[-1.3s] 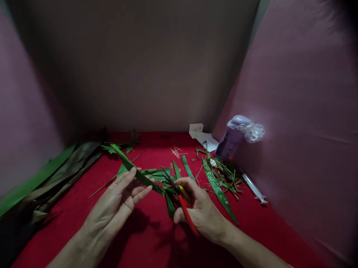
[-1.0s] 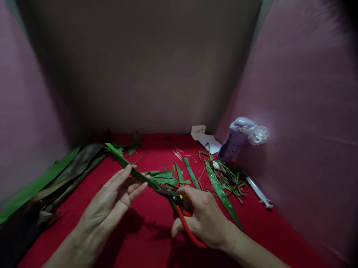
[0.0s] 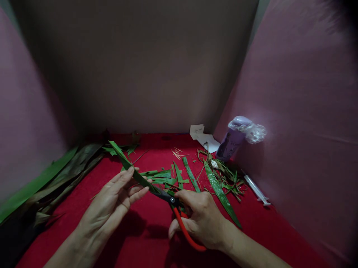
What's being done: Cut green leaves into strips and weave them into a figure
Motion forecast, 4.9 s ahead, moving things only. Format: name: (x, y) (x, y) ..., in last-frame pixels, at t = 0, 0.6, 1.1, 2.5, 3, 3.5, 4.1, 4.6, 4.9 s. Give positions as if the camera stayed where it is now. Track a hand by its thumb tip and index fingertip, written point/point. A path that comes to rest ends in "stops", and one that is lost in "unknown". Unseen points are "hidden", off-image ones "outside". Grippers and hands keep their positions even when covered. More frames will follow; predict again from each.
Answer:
left hand: (134, 173)/(134, 174) (137, 174)/(136, 173) (135, 176)/(134, 173) (136, 177)/(133, 172) (136, 177)/(134, 172) (136, 175)/(134, 171) (137, 179)/(135, 173) stops
right hand: (165, 231)/(180, 210) (166, 229)/(180, 211) (166, 230)/(179, 206) (169, 223)/(180, 209) (170, 220)/(181, 211) (167, 222)/(181, 211) (166, 226)/(184, 214) stops

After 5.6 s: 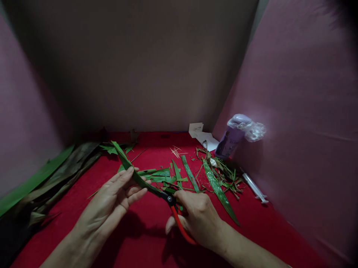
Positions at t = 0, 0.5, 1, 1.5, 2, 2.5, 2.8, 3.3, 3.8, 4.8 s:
red and yellow handled scissors: (173, 207) (173, 207) (173, 207) (174, 208) (175, 207) (181, 198) (183, 193) (188, 188) (190, 181) (200, 176)
tapered green leaf strip: (135, 174) (135, 174) (135, 175) (139, 178) (140, 178) (156, 194) (161, 200) (162, 201) (157, 200) (170, 199)
woven leaf figure on a stem: hidden hidden hidden hidden hidden (171, 197) (171, 197) (171, 197) (171, 197) (179, 214)
left hand: (138, 167)/(134, 174) (136, 175)/(135, 173) (138, 174)/(135, 171) (141, 172)/(140, 174) (139, 174)/(139, 175) (162, 192)/(162, 203) (168, 198)/(168, 211) (168, 201)/(165, 212) (162, 205)/(157, 215) (174, 210)/(169, 221)
right hand: (163, 223)/(179, 211) (163, 221)/(179, 211) (163, 224)/(178, 210) (163, 223)/(179, 212) (164, 220)/(178, 210) (174, 209)/(178, 202) (175, 203)/(178, 197) (176, 193)/(180, 189) (180, 180)/(185, 177) (171, 198)/(169, 195)

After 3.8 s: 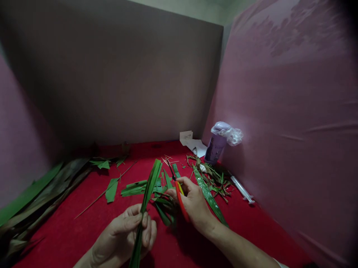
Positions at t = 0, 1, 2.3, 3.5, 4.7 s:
red and yellow handled scissors: (178, 189) (187, 182) stops
tapered green leaf strip: (144, 210) (159, 209) (162, 203) (135, 189) (155, 189)
woven leaf figure on a stem: (163, 207) (168, 224) (163, 216) (162, 201) (157, 210)
left hand: (148, 215)/(143, 225) (162, 219)/(159, 232) (157, 210)/(157, 225) (140, 190)/(139, 196) (153, 200)/(150, 211)
right hand: (169, 189)/(174, 186) (159, 208)/(159, 206) (162, 207)/(165, 205) (166, 197)/(166, 202) (162, 207)/(163, 213)

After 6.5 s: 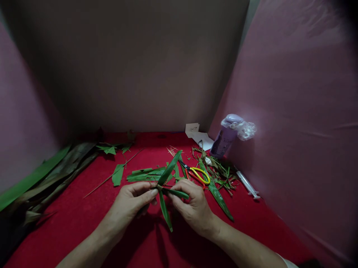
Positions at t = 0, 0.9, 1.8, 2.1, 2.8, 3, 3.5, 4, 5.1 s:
tapered green leaf strip: (164, 177) (166, 180) (173, 185) (174, 194) (140, 225) (142, 217) (148, 212) (149, 212) hidden
woven leaf figure on a stem: (164, 197) (164, 199) (164, 203) (163, 207) (157, 207) (160, 203) (163, 204) (164, 205) (163, 209)
left hand: (158, 190)/(159, 187) (160, 191)/(160, 192) (161, 193)/(161, 196) (161, 190)/(154, 199) (163, 193)/(160, 198) (160, 191)/(161, 196) (163, 193)/(165, 197) (164, 194)/(168, 197) (170, 208)/(168, 200)
right hand: (171, 193)/(170, 198) (173, 197)/(171, 198) (174, 192)/(169, 190) (171, 196)/(164, 198) (169, 209)/(158, 199) (178, 195)/(164, 191) (173, 182)/(167, 194) (169, 190)/(167, 196) (163, 202)/(168, 198)

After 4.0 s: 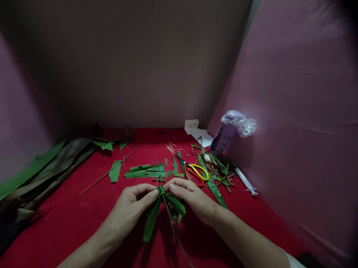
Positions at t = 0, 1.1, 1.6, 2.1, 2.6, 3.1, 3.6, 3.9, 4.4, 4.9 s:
left hand: (163, 191)/(166, 194) (168, 204)/(167, 197) (165, 200)/(163, 194) (166, 199)/(165, 196) (169, 204)/(166, 199) (164, 193)/(165, 195) (166, 203)/(169, 201) (165, 203)/(172, 199) (160, 207)/(169, 199) (157, 207)/(166, 203)
right hand: (168, 187)/(165, 193) (162, 199)/(167, 195) (160, 209)/(163, 192) (164, 198)/(163, 193) (164, 194)/(166, 195) (162, 200)/(164, 189) (164, 202)/(167, 193) (167, 200)/(168, 196) (168, 206)/(167, 198) (168, 207)/(165, 203)

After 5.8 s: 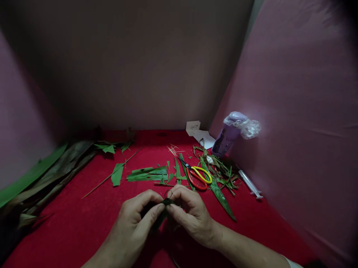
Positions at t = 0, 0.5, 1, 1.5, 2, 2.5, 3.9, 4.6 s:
left hand: (164, 204)/(166, 213) (162, 202)/(162, 212) (170, 201)/(169, 200) (169, 201)/(170, 202) (168, 197)/(167, 201) (169, 199)/(169, 203) (166, 210)/(173, 210) (162, 210)/(165, 212)
right hand: (169, 207)/(170, 209) (167, 205)/(170, 203) (168, 202)/(171, 200) (169, 200)/(172, 197) (167, 202)/(170, 199) (167, 199)/(171, 199) (171, 205)/(169, 202) (174, 207)/(173, 204)

